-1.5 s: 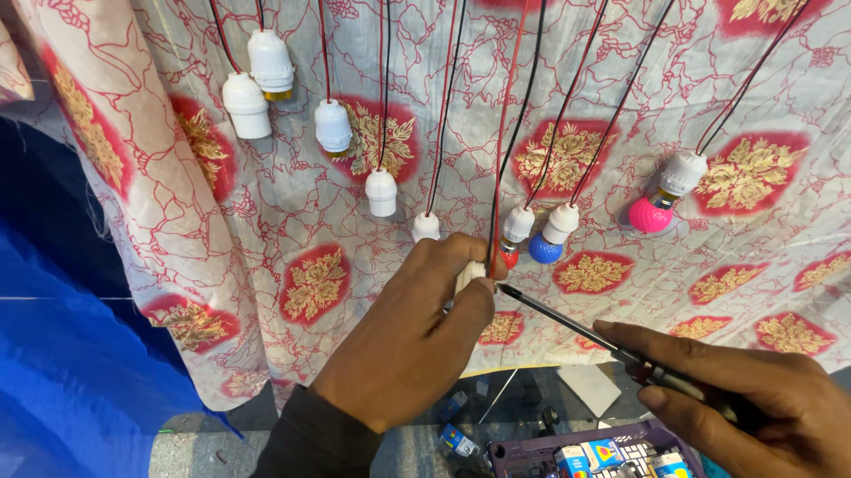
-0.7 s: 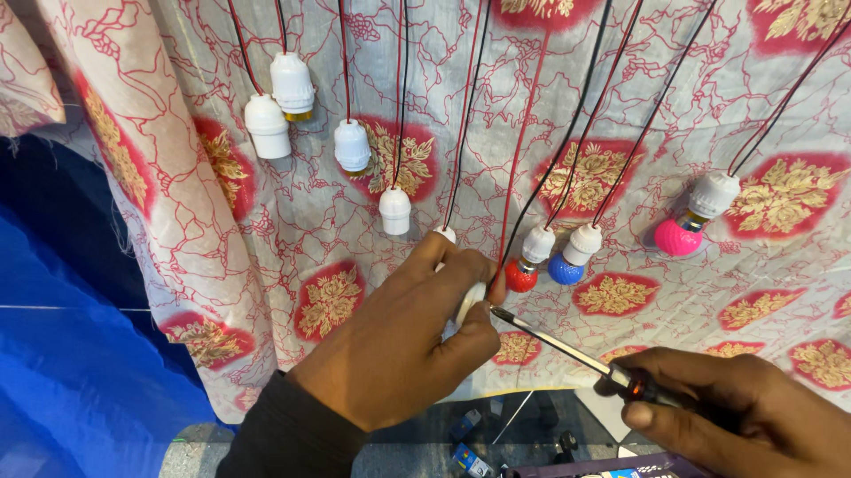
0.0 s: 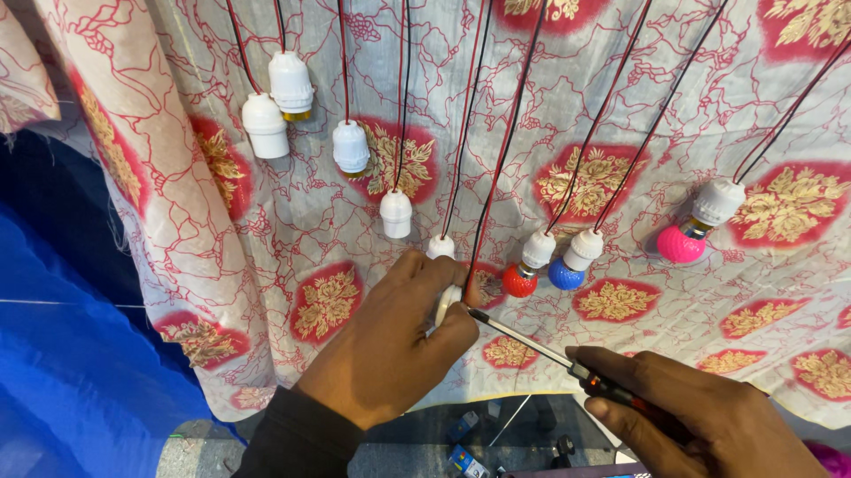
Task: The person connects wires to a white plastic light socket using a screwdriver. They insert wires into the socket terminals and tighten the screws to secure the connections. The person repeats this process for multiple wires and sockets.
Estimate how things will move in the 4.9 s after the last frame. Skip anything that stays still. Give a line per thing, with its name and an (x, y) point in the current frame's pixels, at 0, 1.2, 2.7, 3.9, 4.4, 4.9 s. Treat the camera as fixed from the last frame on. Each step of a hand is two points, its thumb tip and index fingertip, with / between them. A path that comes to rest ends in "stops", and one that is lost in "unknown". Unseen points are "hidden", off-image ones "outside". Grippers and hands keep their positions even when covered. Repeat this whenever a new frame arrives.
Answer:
black-handled screwdriver: (582, 373) (579, 382) (593, 394) (591, 390) (597, 385) (608, 408)
white plastic light socket piece: (448, 304) (447, 306) (449, 291) (451, 281) (449, 290) (455, 298)
red and black wire pair: (507, 143) (502, 148) (505, 175) (528, 169) (502, 186) (527, 195)
left hand: (463, 319)/(459, 295) (465, 316)/(464, 297) (451, 295)/(451, 289) (465, 292)/(463, 277) (467, 288)/(460, 292) (481, 303)/(480, 300)
right hand: (602, 419)/(582, 355) (596, 429)/(576, 356) (640, 424)/(624, 390) (623, 439)/(611, 394) (625, 439)/(623, 369) outside/(639, 422)

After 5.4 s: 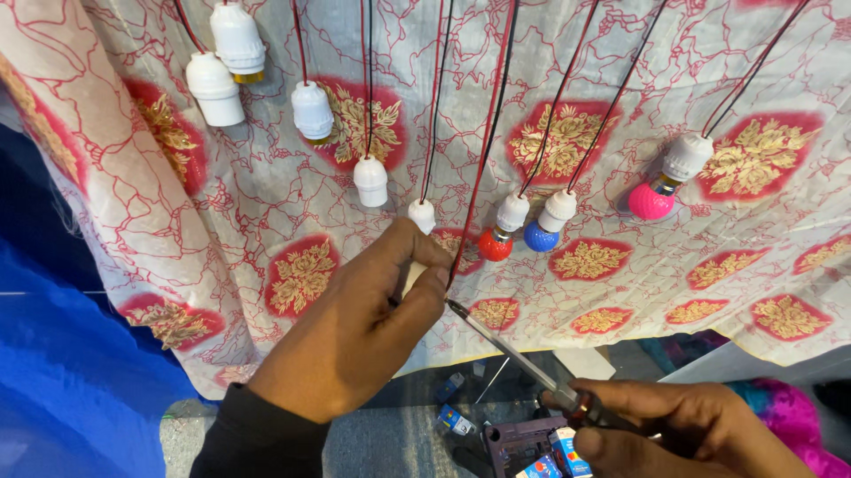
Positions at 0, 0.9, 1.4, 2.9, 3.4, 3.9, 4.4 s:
black-handled screwdriver: (558, 390) (611, 388) (608, 409) (600, 403) (583, 375) (575, 373) (573, 390)
white plastic light socket piece: (415, 278) (429, 288) (441, 309) (441, 290) (417, 289) (404, 278) (406, 277)
red and black wire pair: (489, 138) (516, 141) (538, 153) (537, 139) (482, 141) (485, 131) (504, 130)
left hand: (438, 285)/(436, 281) (459, 288)/(464, 287) (463, 319)/(466, 315) (464, 300)/(466, 289) (448, 278)/(436, 287) (433, 275)/(424, 284) (434, 277)/(432, 287)
right hand: (592, 445)/(577, 411) (654, 458)/(635, 391) (653, 446)/(622, 441) (639, 464)/(615, 424) (619, 438)/(605, 358) (615, 437)/(609, 367) (605, 440)/(586, 414)

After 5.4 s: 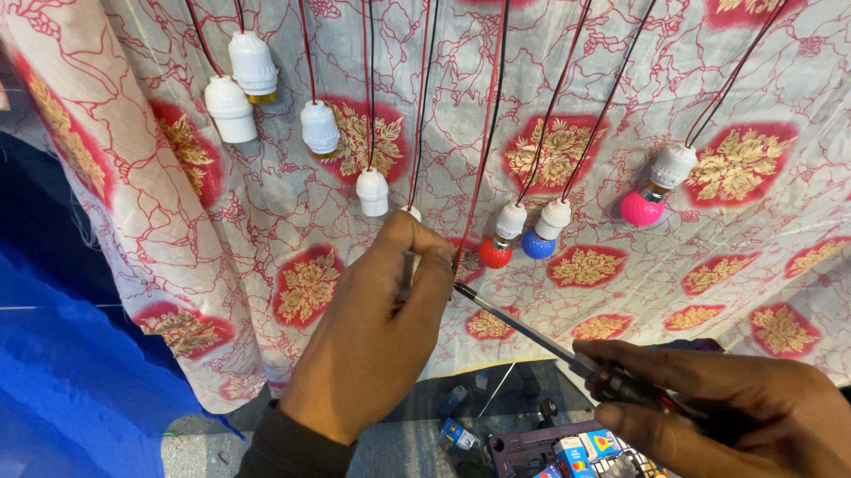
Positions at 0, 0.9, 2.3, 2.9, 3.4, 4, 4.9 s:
black-handled screwdriver: (588, 368) (581, 379) (601, 374) (598, 379) (602, 372) (594, 384) (599, 377)
red and black wire pair: (489, 138) (495, 139) (516, 144) (495, 149) (506, 148) (521, 147) (511, 146)
left hand: (448, 257)/(440, 269) (448, 268)/(442, 274) (456, 258)/(455, 267) (446, 270)/(446, 285) (444, 264)/(450, 269) (444, 274)/(454, 268) (447, 266)/(449, 267)
right hand: (630, 429)/(606, 360) (616, 426)/(603, 388) (643, 424)/(631, 382) (641, 437)/(624, 376) (643, 432)/(629, 373) (644, 419)/(622, 387) (636, 423)/(626, 372)

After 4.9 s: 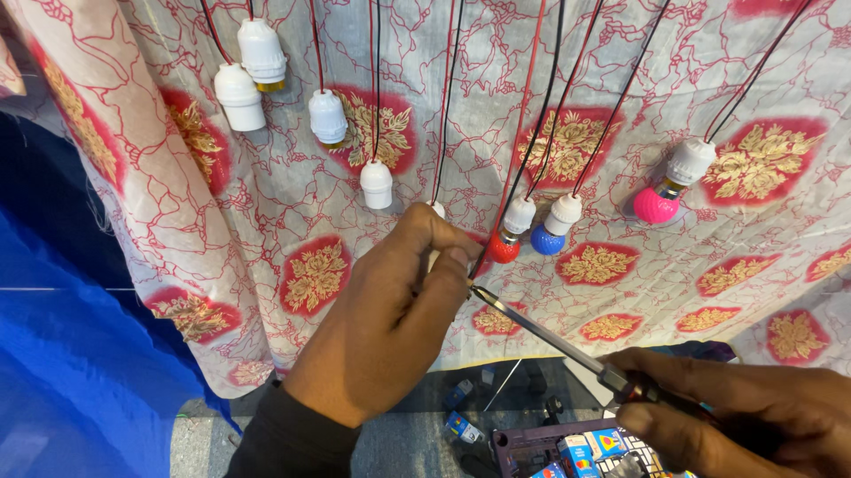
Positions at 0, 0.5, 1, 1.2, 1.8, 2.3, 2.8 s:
black-handled screwdriver: (612, 378) (609, 375) (598, 384) (584, 369) (589, 350) (587, 363) (578, 376)
white plastic light socket piece: (435, 262) (432, 247) (425, 242) (417, 245) (416, 239) (427, 239) (425, 259)
red and black wire pair: (529, 138) (549, 135) (559, 127) (513, 123) (500, 120) (534, 134) (498, 139)
left hand: (459, 262)/(460, 263) (456, 249)/(462, 249) (450, 243)/(463, 237) (441, 240)/(449, 246) (437, 236)/(436, 245) (447, 239)/(450, 240) (451, 251)/(458, 259)
right hand: (650, 428)/(640, 374) (663, 402)/(646, 381) (634, 391)/(601, 394) (614, 420)/(594, 361) (614, 397)/(603, 335) (644, 405)/(601, 378) (609, 402)/(563, 395)

